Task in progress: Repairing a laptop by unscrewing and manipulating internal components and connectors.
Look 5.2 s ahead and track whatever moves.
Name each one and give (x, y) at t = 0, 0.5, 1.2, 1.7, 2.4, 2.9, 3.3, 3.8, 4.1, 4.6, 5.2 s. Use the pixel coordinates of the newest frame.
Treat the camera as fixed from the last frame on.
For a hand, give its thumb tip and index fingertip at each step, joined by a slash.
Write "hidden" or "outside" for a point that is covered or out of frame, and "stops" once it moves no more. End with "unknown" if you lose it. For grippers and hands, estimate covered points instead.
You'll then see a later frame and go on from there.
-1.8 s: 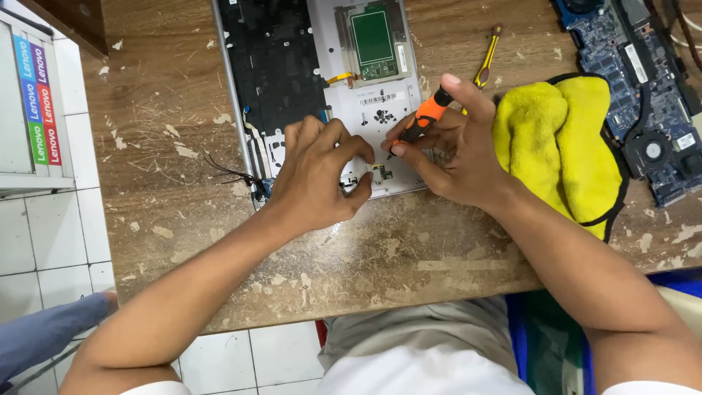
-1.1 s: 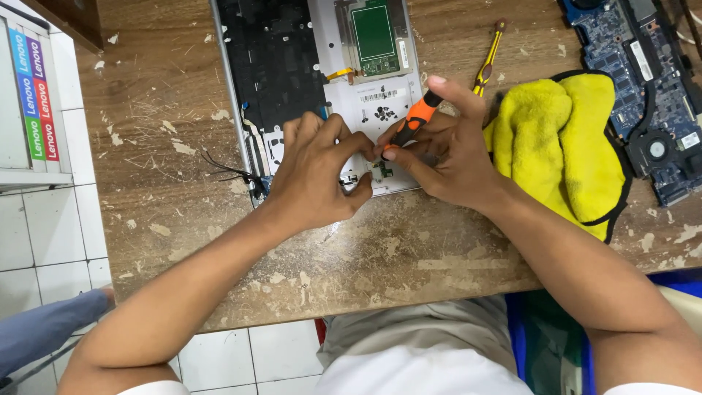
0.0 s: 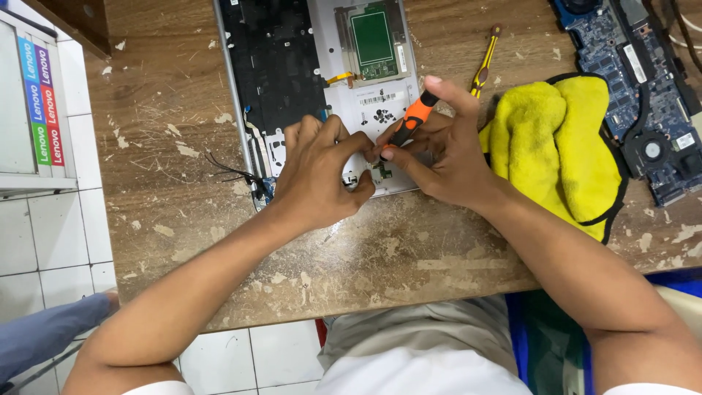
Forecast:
orange and black screwdriver: (412, 121) (414, 119) (415, 118) (449, 91) (448, 102) (444, 105) (438, 111) (450, 109) (463, 100) (442, 112) (439, 123)
silver laptop top case: (315, 60) (315, 60) (315, 60) (315, 60) (320, 60) (326, 78) (324, 96) (324, 132) (312, 136) (295, 142) (295, 127)
left hand: (369, 181)/(370, 160) (370, 177)/(372, 161) (369, 179)/(371, 162) (370, 168)/(361, 138) (369, 151)/(339, 98) (357, 176)/(342, 113) (340, 196)/(338, 128) (316, 223)/(336, 153) (273, 229)/(320, 153) (213, 201)/(288, 161) (271, 182)/(322, 126)
right hand: (388, 154)/(426, 88) (389, 152)/(430, 86) (387, 152)/(429, 83) (418, 118)/(477, 43) (420, 108)/(448, 44) (420, 107)/(439, 47) (412, 117)/(423, 63) (424, 108)/(441, 58) (435, 94)/(457, 44) (420, 121)/(425, 68) (430, 119)/(433, 83)

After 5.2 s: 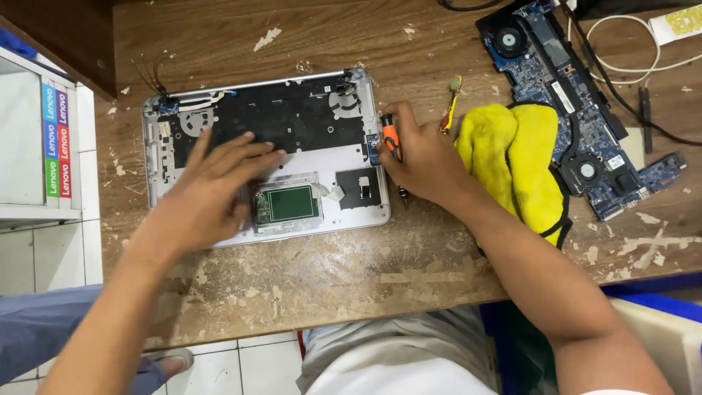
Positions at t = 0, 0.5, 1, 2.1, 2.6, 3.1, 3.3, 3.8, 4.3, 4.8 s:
small blue circuit board: (373, 149) (373, 149) (375, 149) hidden hidden hidden hidden hidden (364, 144) (367, 130)
left hand: (245, 203)/(286, 154) (358, 160)/(358, 139) (371, 160)/(370, 141) (358, 151)/(360, 136) (352, 151)/(360, 133) (350, 148)/(361, 131) (349, 145)/(358, 130) (347, 144)/(359, 128) (344, 141)/(357, 126) (363, 143)/(366, 128)
right hand: (386, 148)/(387, 118) (388, 149)/(391, 118) (389, 150)/(389, 127) (391, 153)/(388, 131) (392, 151)/(391, 135) (391, 152)/(391, 135) (392, 153)/(389, 132) (391, 154)/(389, 132) (408, 127)/(417, 98) (439, 126)/(445, 100)

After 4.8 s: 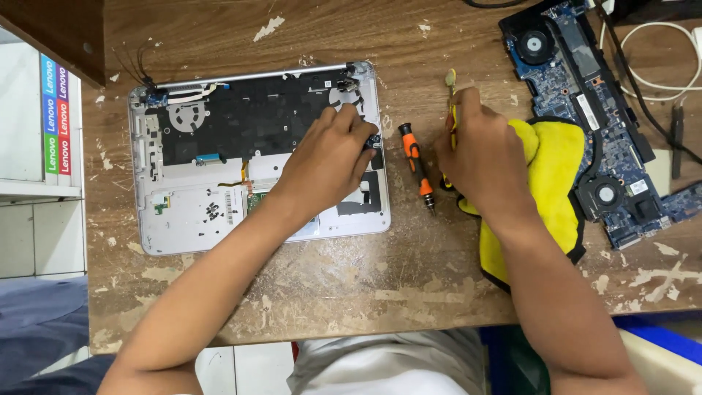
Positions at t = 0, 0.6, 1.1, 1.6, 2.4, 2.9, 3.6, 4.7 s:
yellow toothbrush: (452, 115) (404, 132) (410, 156) (401, 167) (390, 179) (392, 180) (401, 158) (406, 162)
small blue circuit board: (371, 142) (364, 134) (357, 172) (354, 184) (358, 182) (356, 177) (361, 188) (347, 188)
left hand: (366, 152)/(370, 135) (351, 134)/(367, 126) (352, 182)/(352, 155) (358, 199)/(357, 162) (363, 213)/(362, 162) (359, 203)/(357, 158) (358, 204)/(361, 180) (350, 193)/(340, 186)
right hand: (449, 137)/(458, 109) (429, 147)/(411, 140) (394, 153)/(430, 167) (382, 170)/(416, 170) (366, 179)/(394, 183) (372, 179)/(404, 184) (381, 156)/(421, 160) (389, 157)/(427, 175)

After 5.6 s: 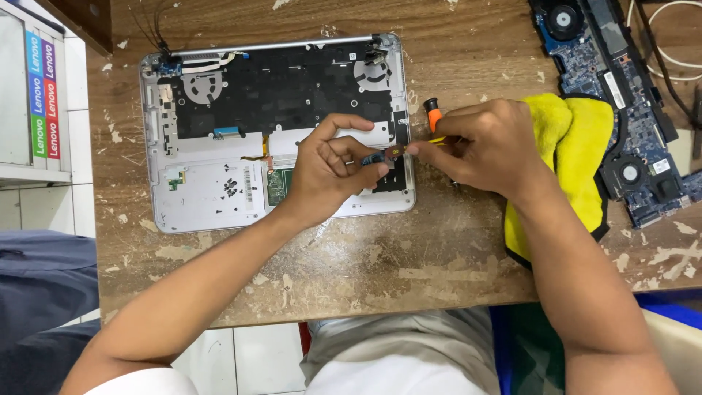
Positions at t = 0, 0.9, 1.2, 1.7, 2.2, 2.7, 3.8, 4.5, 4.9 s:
yellow toothbrush: (435, 140) (417, 153) (440, 134) (430, 138) (439, 126) (434, 135) (440, 121) (448, 130) (440, 133)
small blue circuit board: (376, 160) (376, 159) (372, 147) (373, 147) (370, 137) (370, 142) (377, 149) (376, 146) (383, 159)
left hand: (384, 172)/(372, 130) (387, 175)/(374, 135) (384, 161)/(377, 134) (380, 163)/(378, 128) (370, 151)/(371, 126) (374, 153)/(375, 134) (377, 162)/(370, 146) (374, 157)/(370, 142) (382, 173)/(384, 155)
right hand: (409, 142)/(448, 154) (385, 154)/(414, 168) (412, 129)/(451, 153) (402, 138)/(438, 152) (408, 121)/(436, 138) (409, 130)/(433, 144) (411, 116)/(441, 130) (418, 127)/(447, 145) (413, 127)/(441, 148)

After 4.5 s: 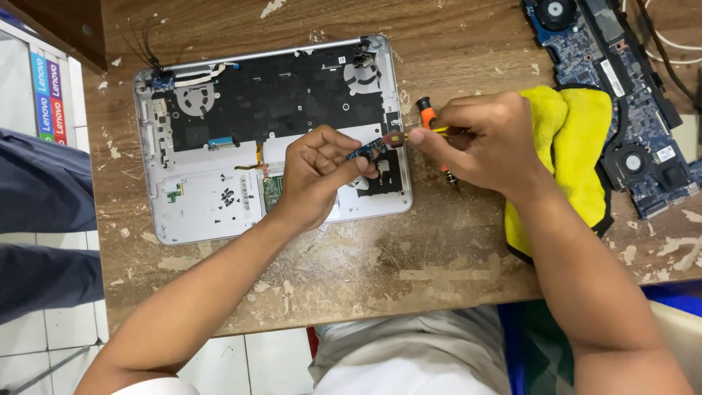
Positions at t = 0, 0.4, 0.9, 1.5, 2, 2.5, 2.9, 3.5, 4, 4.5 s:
yellow toothbrush: (439, 131) (431, 134) (437, 127) (427, 143) (425, 140) (432, 146) (431, 145) (425, 145) (430, 147) (423, 148)
small blue circuit board: (367, 150) (375, 162) (375, 165) (372, 162) (367, 160) (371, 159) (370, 156) (370, 159) (373, 155) (374, 154)
left hand: (367, 161)/(362, 146) (375, 177)/(376, 158) (375, 178)/(375, 160) (375, 175)/(376, 157) (371, 170)/(371, 156) (366, 165)/(368, 153) (366, 164)/(369, 150) (370, 164)/(371, 157) stops
right hand: (408, 129)/(439, 146) (402, 129)/(433, 149) (408, 125)/(433, 140) (396, 147)/(428, 149) (393, 143)/(425, 146) (404, 149)/(431, 147) (402, 151)/(429, 157) (398, 153)/(426, 151) (400, 158)/(431, 151) (400, 157)/(433, 148)

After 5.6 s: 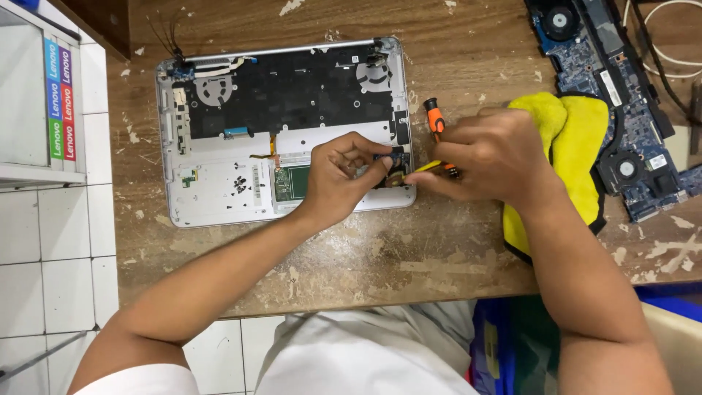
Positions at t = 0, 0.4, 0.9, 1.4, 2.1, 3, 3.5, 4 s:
yellow toothbrush: (431, 166) (448, 146) (456, 133) (445, 137) (454, 129) (408, 145) (433, 136) (426, 138)
left hand: (389, 161)/(393, 151) (384, 157)/(380, 151) (384, 162)/(381, 132) (394, 169)/(396, 149) (385, 156)/(392, 128) (389, 159)/(385, 149) (390, 159)/(389, 151) (391, 163)/(391, 154)
right hand: (409, 171)/(452, 162) (418, 149)/(462, 144) (434, 136)/(470, 141) (420, 144)/(464, 148) (428, 128)/(463, 142) (402, 141)/(420, 162) (435, 130)/(465, 159) (426, 136)/(461, 159)

